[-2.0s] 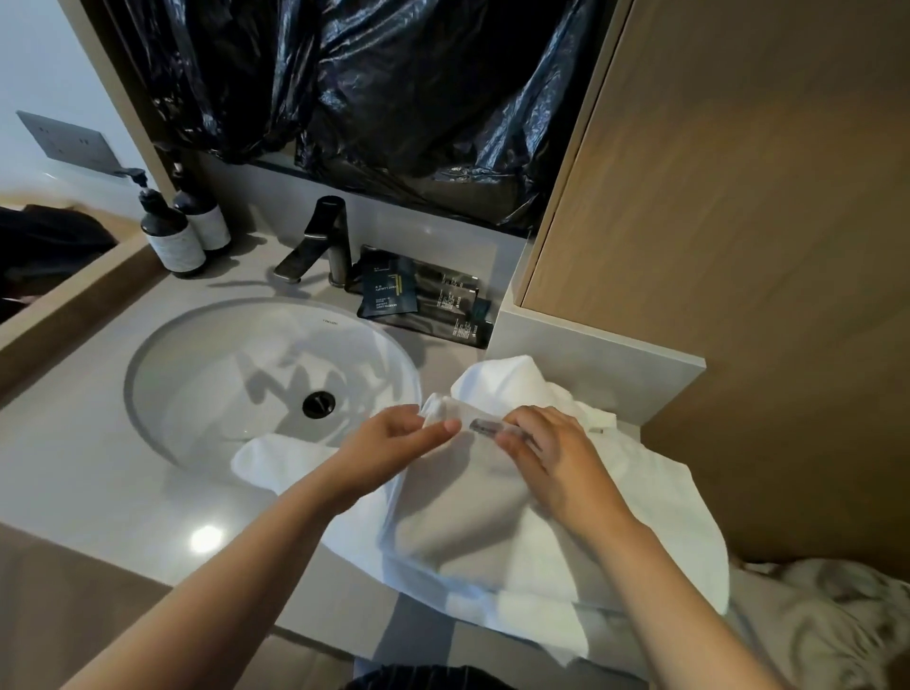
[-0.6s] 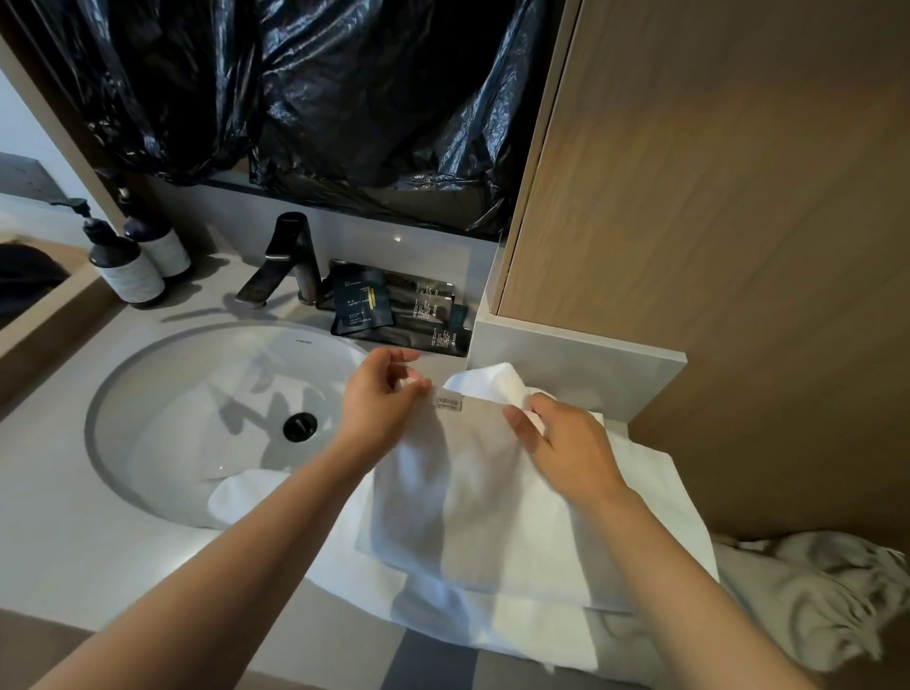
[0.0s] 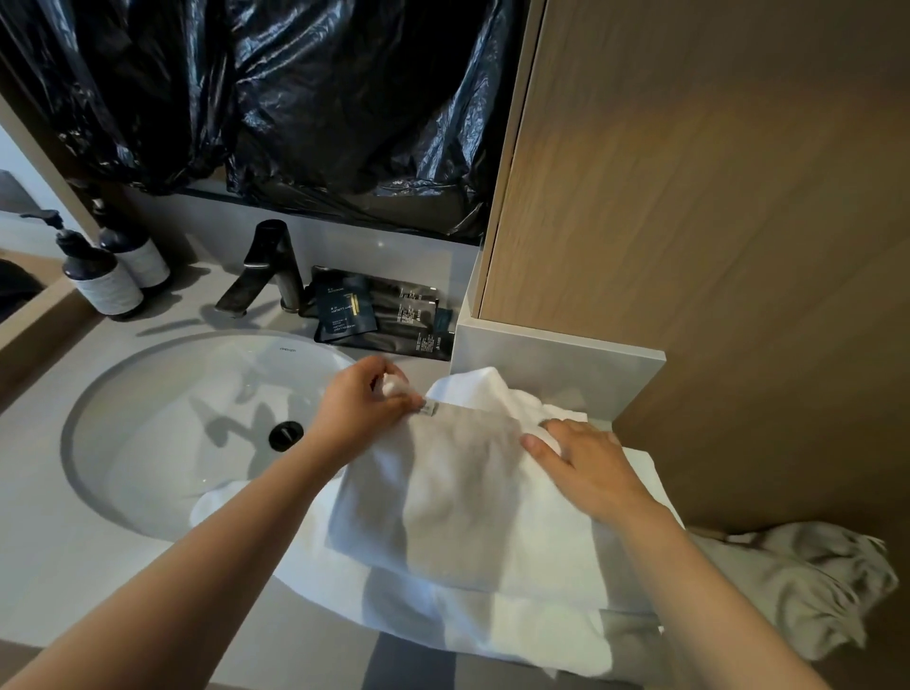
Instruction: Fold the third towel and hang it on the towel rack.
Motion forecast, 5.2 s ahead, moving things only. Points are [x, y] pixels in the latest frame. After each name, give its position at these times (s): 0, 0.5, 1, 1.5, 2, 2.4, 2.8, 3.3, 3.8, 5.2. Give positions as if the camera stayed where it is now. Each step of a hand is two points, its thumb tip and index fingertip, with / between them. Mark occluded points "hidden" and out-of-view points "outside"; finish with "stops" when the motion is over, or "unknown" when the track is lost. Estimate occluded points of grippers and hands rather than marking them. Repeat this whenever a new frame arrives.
white hand towel: [476, 505] [514, 512] [526, 494] [537, 455] [629, 462] [623, 384] [603, 261] [522, 476] [503, 477] [491, 471]
left hand: [421, 396]/[402, 385] [487, 410]/[494, 386] [505, 436]/[458, 403] [494, 446]/[472, 387] [605, 440]/[604, 370] [583, 372]/[563, 350] [486, 272]/[500, 240] [477, 539]/[485, 497] [393, 520]/[414, 503] [424, 557]/[408, 544]
right hand: [529, 437]/[534, 432] [593, 462]/[595, 444] [639, 435]/[678, 448] [684, 399]/[726, 406] [692, 383]/[701, 366] [753, 292]/[753, 275] [761, 252]/[765, 238] [619, 556]/[628, 512] [583, 502]/[572, 496] [580, 473]/[575, 481]

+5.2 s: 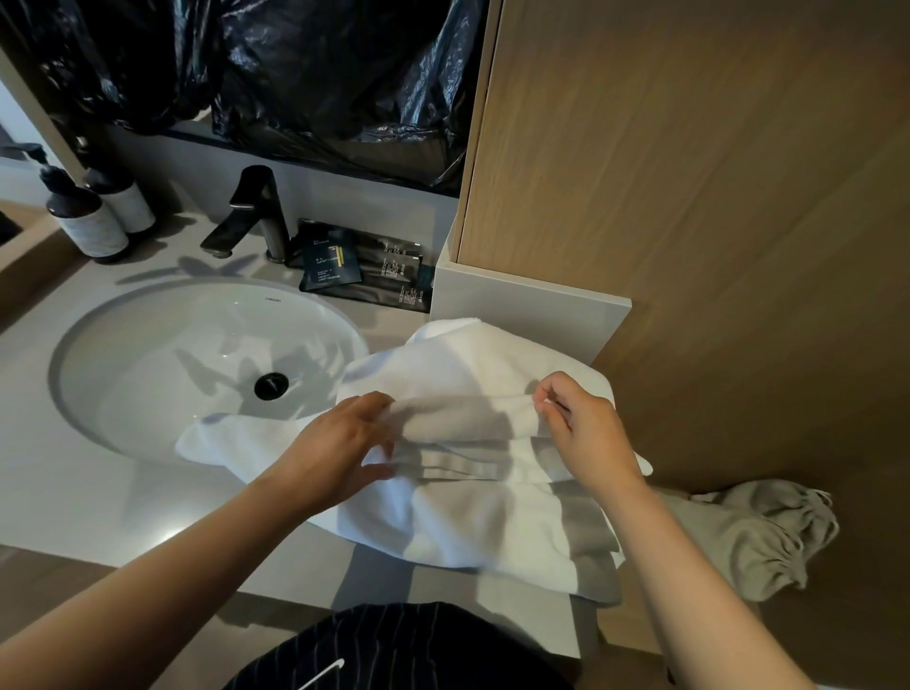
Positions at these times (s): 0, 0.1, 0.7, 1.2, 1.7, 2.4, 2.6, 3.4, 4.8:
white hand towel: [462, 398] [463, 398] [459, 405] [494, 417] [488, 435] [497, 426] [492, 411] [531, 365] hidden
left hand: [398, 475]/[383, 462] [392, 462]/[380, 460] [397, 503]/[384, 473] [484, 427]/[478, 418] [577, 382]/[559, 350] [605, 365]/[565, 344] [611, 349]/[580, 333] [723, 243]/[687, 270] unknown
right hand: [545, 402]/[539, 407] [546, 405]/[539, 408] [534, 466]/[539, 461] [603, 432]/[605, 435] [591, 459]/[603, 467] [638, 449]/[661, 435] [628, 442]/[638, 450] [712, 404]/[678, 417] unknown

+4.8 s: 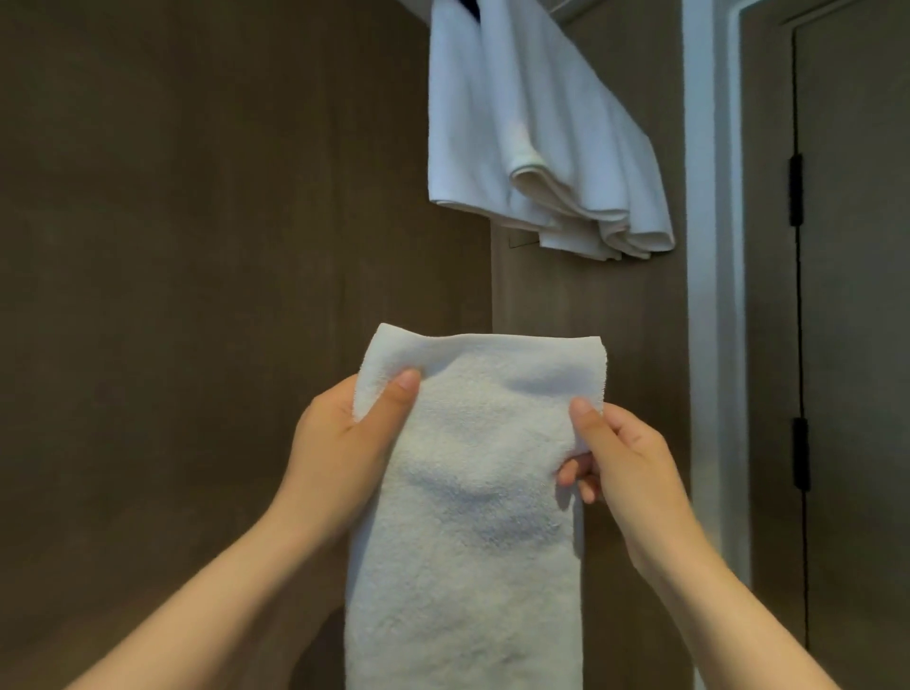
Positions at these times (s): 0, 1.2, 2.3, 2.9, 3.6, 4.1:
white hand towel: [469, 526] [368, 393] [338, 139] [338, 172] [353, 140] [336, 129]
left hand: [412, 367]/[416, 405] [274, 189]/[232, 98] outside outside outside outside
right hand: [577, 399]/[572, 438] [431, 267]/[429, 207] outside outside [478, 11]/[473, 31] outside/[451, 32]

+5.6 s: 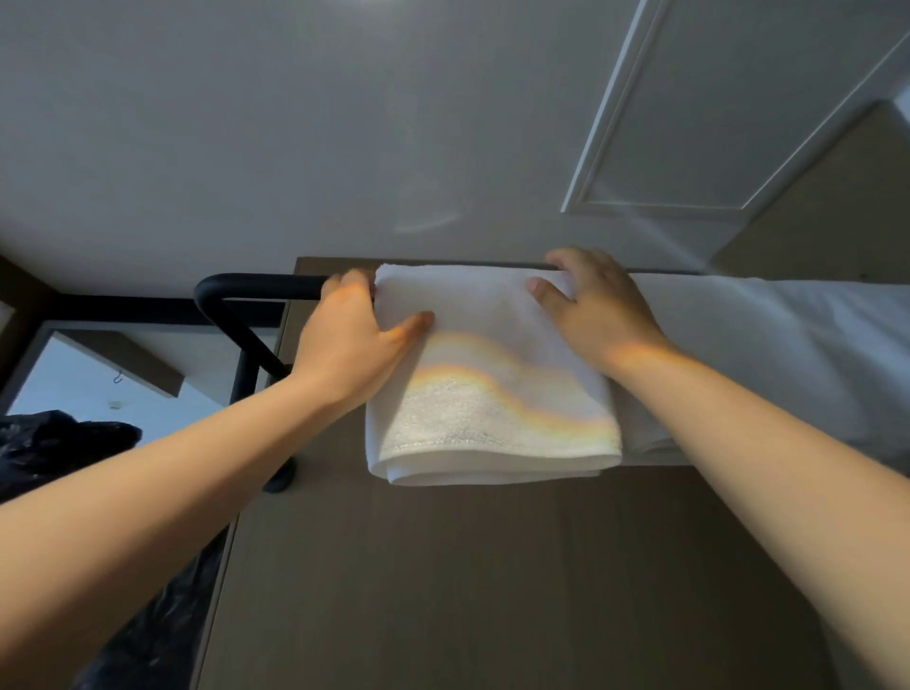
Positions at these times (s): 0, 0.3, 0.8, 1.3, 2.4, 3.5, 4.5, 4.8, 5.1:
white hand towel: [491, 370] [486, 369] [477, 348] [480, 355] [473, 359] [461, 356] [482, 360] stops
left hand: [429, 306]/[384, 286] [426, 330]/[396, 313] [416, 285]/[385, 259] [426, 349]/[405, 370] [423, 415]/[423, 430] [420, 428]/[399, 418] [445, 524]/[414, 489] outside outside
right hand: [533, 275]/[548, 256] [555, 313]/[578, 319] [544, 271]/[556, 298] [546, 340]/[569, 355] [548, 405]/[547, 404] [472, 366]/[481, 344] [537, 428]/[542, 395] outside outside

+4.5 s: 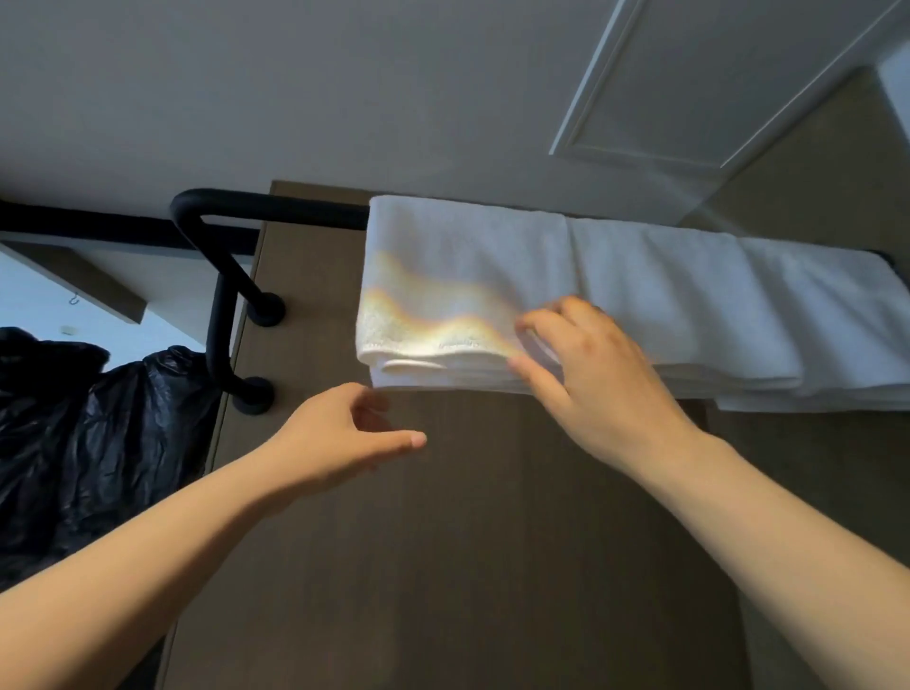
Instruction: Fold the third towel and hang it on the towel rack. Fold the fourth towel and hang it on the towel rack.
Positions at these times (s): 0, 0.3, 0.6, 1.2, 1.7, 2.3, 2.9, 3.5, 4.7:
left hand: [425, 437]/[396, 408] [425, 680]/[416, 618] outside outside unknown
right hand: [514, 355]/[519, 327] [538, 655]/[529, 602] outside outside outside outside outside outside outside

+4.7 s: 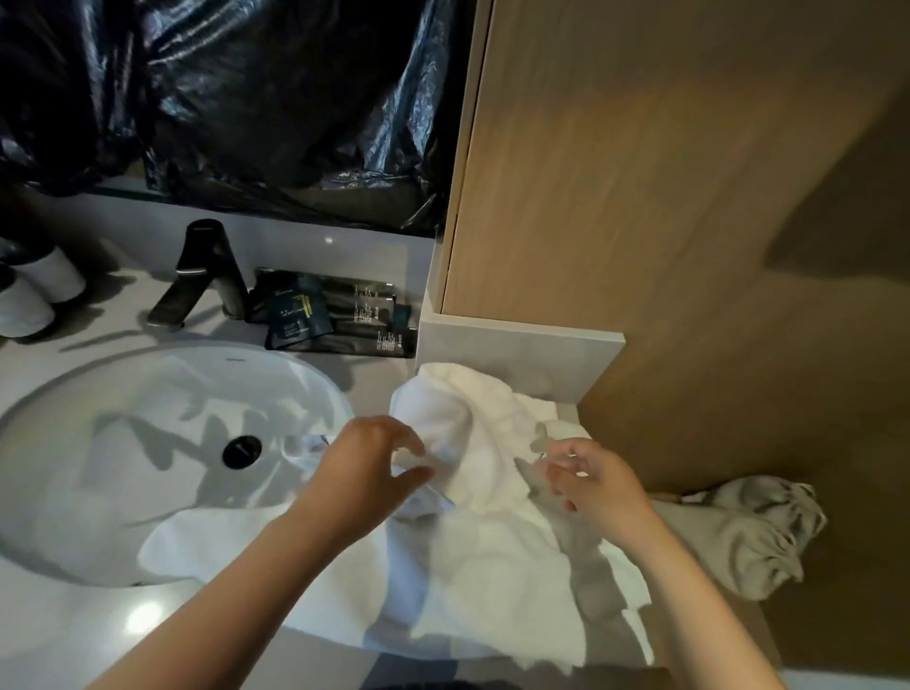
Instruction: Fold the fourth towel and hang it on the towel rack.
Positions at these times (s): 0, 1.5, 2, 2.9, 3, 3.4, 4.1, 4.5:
white hand towel: [462, 441] [428, 446] [430, 434] [524, 374] [505, 421] [513, 423] [512, 367] [551, 411]
left hand: [434, 466]/[426, 453] [398, 475]/[389, 456] [381, 308]/[384, 314] [439, 179]/[462, 161] [506, 240]/[510, 204] [521, 271]/[501, 302] [399, 205]/[391, 213] [552, 313]/[569, 239]
right hand: [539, 462]/[541, 451] [439, 436]/[439, 435] [479, 371]/[500, 401] [584, 179]/[598, 218] [559, 226]/[566, 262] [555, 265]/[560, 307] [629, 241]/[662, 281] [608, 280]/[596, 311]

